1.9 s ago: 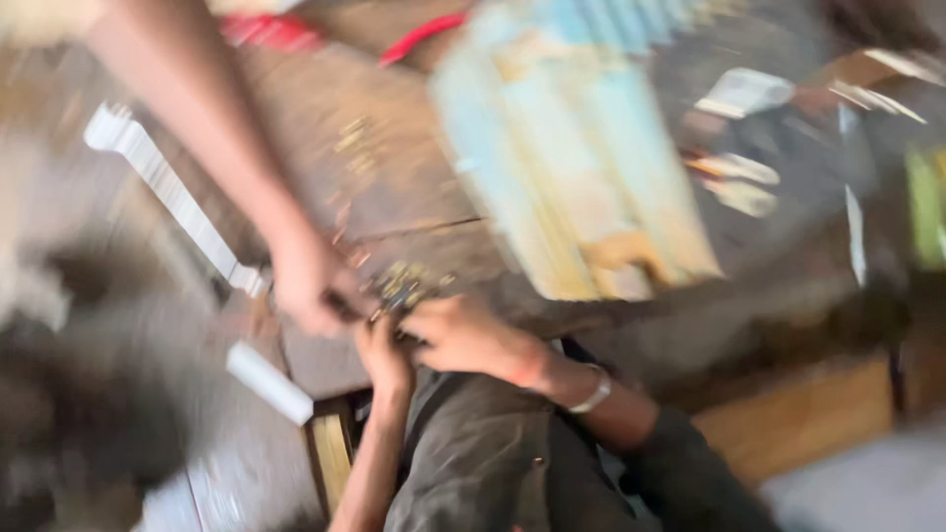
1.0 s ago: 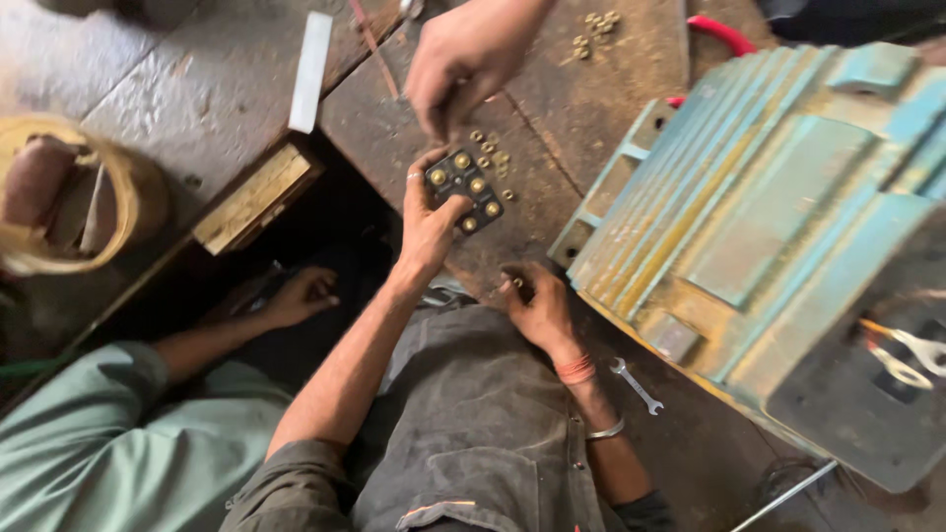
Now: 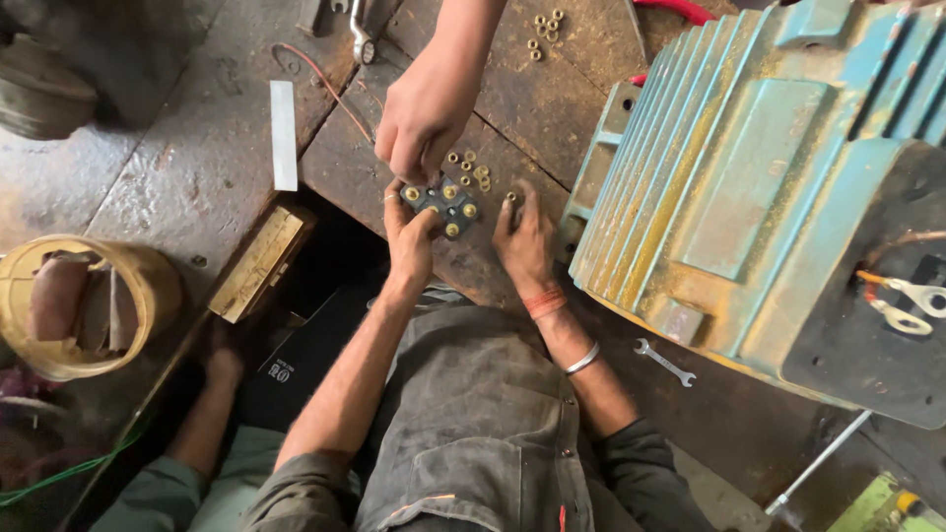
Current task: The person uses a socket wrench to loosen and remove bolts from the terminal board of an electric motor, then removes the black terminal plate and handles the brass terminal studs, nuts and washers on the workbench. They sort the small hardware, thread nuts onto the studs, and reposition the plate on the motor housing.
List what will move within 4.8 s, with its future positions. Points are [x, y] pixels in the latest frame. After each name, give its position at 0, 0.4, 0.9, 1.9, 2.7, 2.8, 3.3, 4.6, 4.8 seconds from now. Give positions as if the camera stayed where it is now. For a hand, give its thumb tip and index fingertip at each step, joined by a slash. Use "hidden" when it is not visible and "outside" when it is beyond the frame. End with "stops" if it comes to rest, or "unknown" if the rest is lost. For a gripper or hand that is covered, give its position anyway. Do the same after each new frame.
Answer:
black terminal plate with brass studs: [440, 205] [441, 195] [451, 192] [464, 204] [463, 202] [462, 201] [451, 206] [417, 207] [417, 201]
small brass nut: [511, 197] [503, 201] [491, 206] [475, 228] [515, 265] hidden hidden hidden hidden
left hand: [438, 205]/[414, 158] [444, 196]/[419, 141] [445, 197]/[424, 144] [455, 212]/[437, 165] [448, 206]/[435, 166] [454, 204]/[435, 164] [454, 215]/[432, 171] [425, 205]/[405, 163] [420, 195]/[407, 155]
right hand: [500, 184]/[512, 160] [467, 159]/[470, 143] [491, 195]/[489, 204] [469, 226]/[471, 218] [505, 259]/[501, 248] [502, 257]/[500, 243] [499, 200]/[501, 190] [464, 169]/[468, 140] [465, 161]/[467, 150]

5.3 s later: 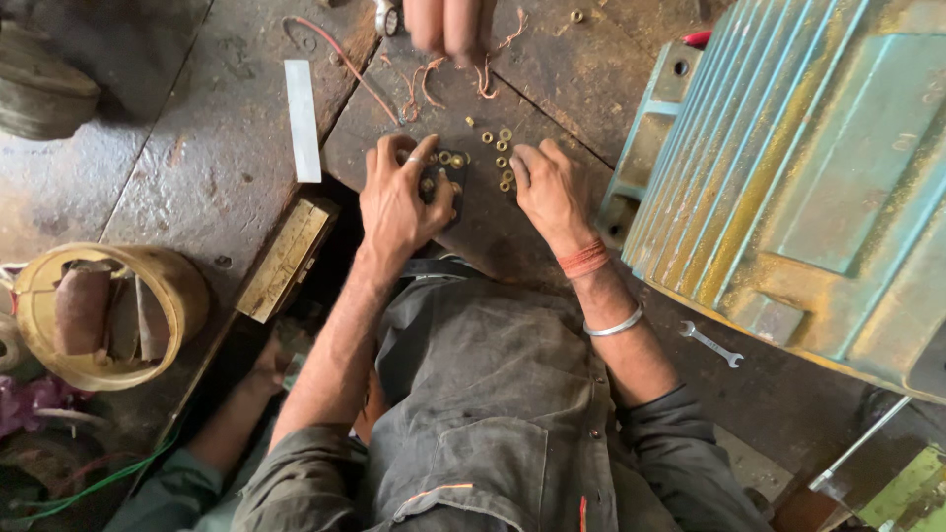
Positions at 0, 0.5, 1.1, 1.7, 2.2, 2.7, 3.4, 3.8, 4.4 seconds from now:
left hand: [442, 182]/[433, 138] [450, 163]/[439, 141] [433, 155]/[425, 141] [405, 167]/[406, 163] [428, 212]/[424, 204] [430, 214]/[429, 196] [466, 213]/[460, 196] [446, 217]/[443, 203] [445, 214]/[432, 200]
right hand: [502, 143]/[506, 135] [510, 157]/[507, 138] [502, 143]/[512, 131] [480, 181]/[482, 177] [445, 200]/[444, 191] [500, 182]/[509, 162] [491, 173]/[499, 161] [494, 169]/[509, 160] [498, 164]/[514, 160]

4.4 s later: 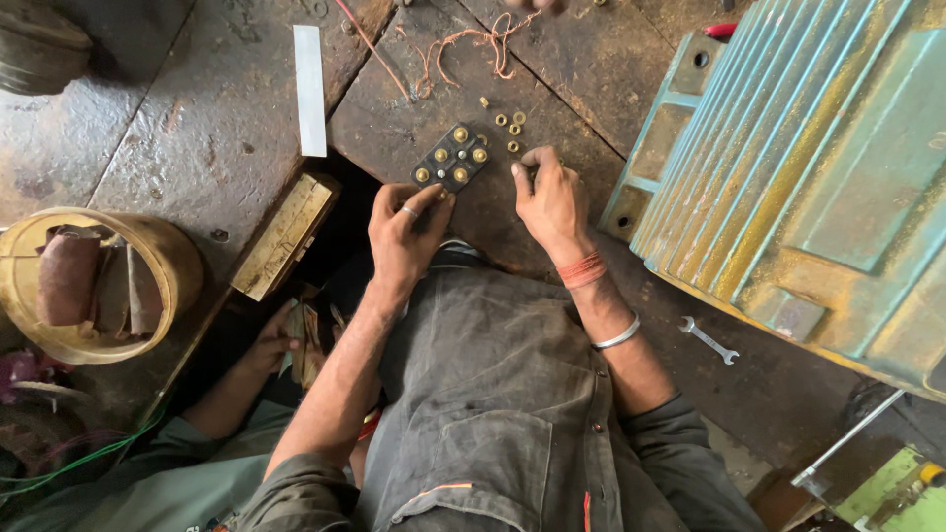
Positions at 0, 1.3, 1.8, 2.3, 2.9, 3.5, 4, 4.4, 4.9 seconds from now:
black terminal plate with brass studs: [451, 161] [452, 165] [450, 168] [450, 164] [440, 161] [431, 151] [439, 152] [445, 168] [449, 163]
left hand: [450, 200]/[438, 184] [458, 206]/[447, 187] [458, 208]/[439, 178] [468, 204]/[415, 141] [452, 186]/[395, 141] [446, 176]/[390, 153] [456, 183]/[405, 138] [463, 192]/[422, 147] [459, 184]/[438, 154]
right hand: [508, 151]/[524, 148] [523, 120]/[524, 106] [513, 128]/[517, 114] [529, 123]/[541, 110] [500, 142]/[507, 142] [472, 134]/[468, 113] [474, 159]/[488, 150] [479, 162]/[491, 153] [446, 177]/[463, 178]

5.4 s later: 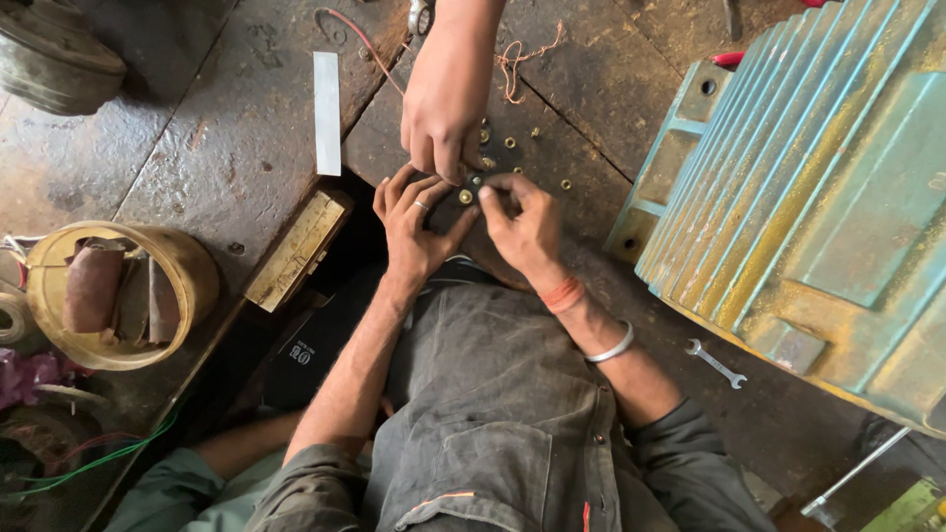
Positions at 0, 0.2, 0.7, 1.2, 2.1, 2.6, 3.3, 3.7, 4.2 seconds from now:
small brass nut: [517, 171] [517, 171] [489, 190] [492, 189] stops
left hand: [477, 209]/[454, 179] [477, 209]/[453, 179] [487, 203]/[451, 179] [487, 204]/[457, 180] [483, 205]/[462, 180] [485, 207]/[459, 170] [483, 203]/[456, 176] [483, 206]/[465, 182] [497, 207]/[459, 176]
right hand: [483, 183]/[484, 183] [521, 201]/[528, 189] [485, 192]/[490, 182] [489, 199]/[489, 191] [480, 200]/[507, 165] [479, 197]/[506, 160] [479, 196]/[505, 155] [479, 195]/[507, 150] [555, 177]/[560, 164]

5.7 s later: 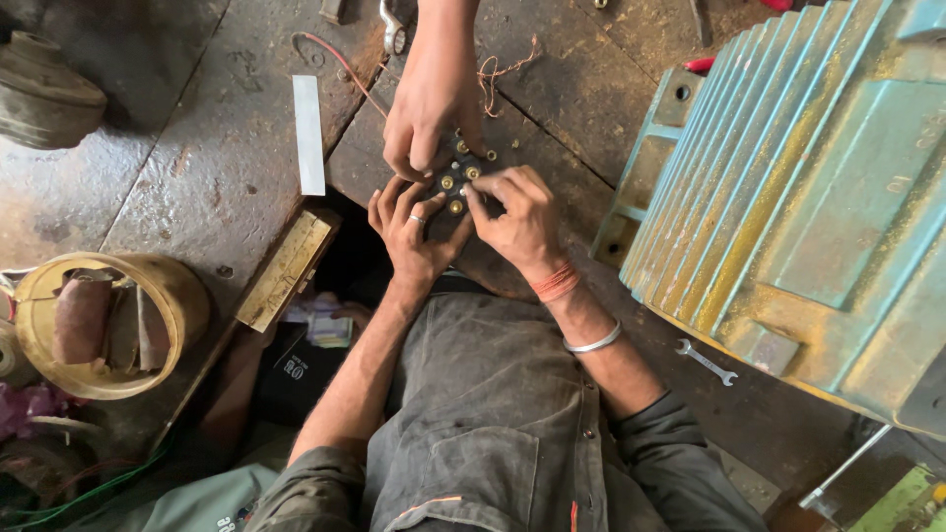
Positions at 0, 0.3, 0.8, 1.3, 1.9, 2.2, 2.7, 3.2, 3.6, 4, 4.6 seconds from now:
small brass nut: [500, 184] [500, 184] [500, 184] [500, 184] [459, 201] stops
right hand: [466, 186]/[474, 172] [459, 186]/[477, 153] [468, 186]/[486, 150] [505, 140]/[511, 120] [453, 211]/[453, 201] [458, 212]/[459, 203] [447, 214]/[460, 193] [453, 206]/[463, 168] [451, 208]/[463, 162] [451, 209]/[466, 164] [511, 202]/[520, 191]

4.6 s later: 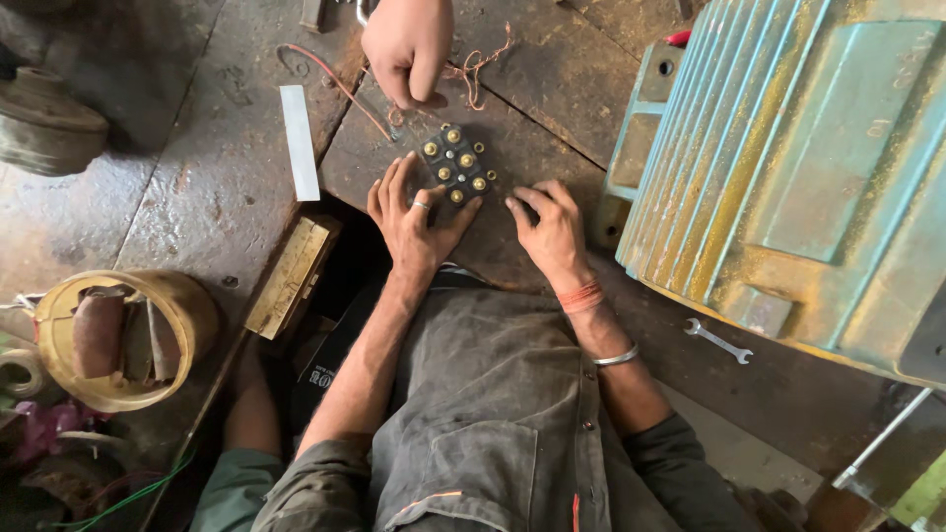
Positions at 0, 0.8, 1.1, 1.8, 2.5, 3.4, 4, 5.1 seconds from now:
small brass nut: [510, 197] [477, 181] [480, 181] stops
left hand: [475, 197]/[440, 185] [477, 199]/[448, 181] [478, 195]/[449, 179] [478, 199]/[446, 183] [481, 198]/[448, 181] [479, 198]/[450, 182] [478, 198]/[452, 181] [487, 189]/[452, 162]
right hand: [503, 192]/[512, 180] [474, 188]/[471, 173] [464, 180]/[479, 171] [478, 186]/[479, 171] [478, 187]/[478, 169] [478, 186]/[478, 171] [466, 179]/[498, 186] [473, 180]/[486, 161]

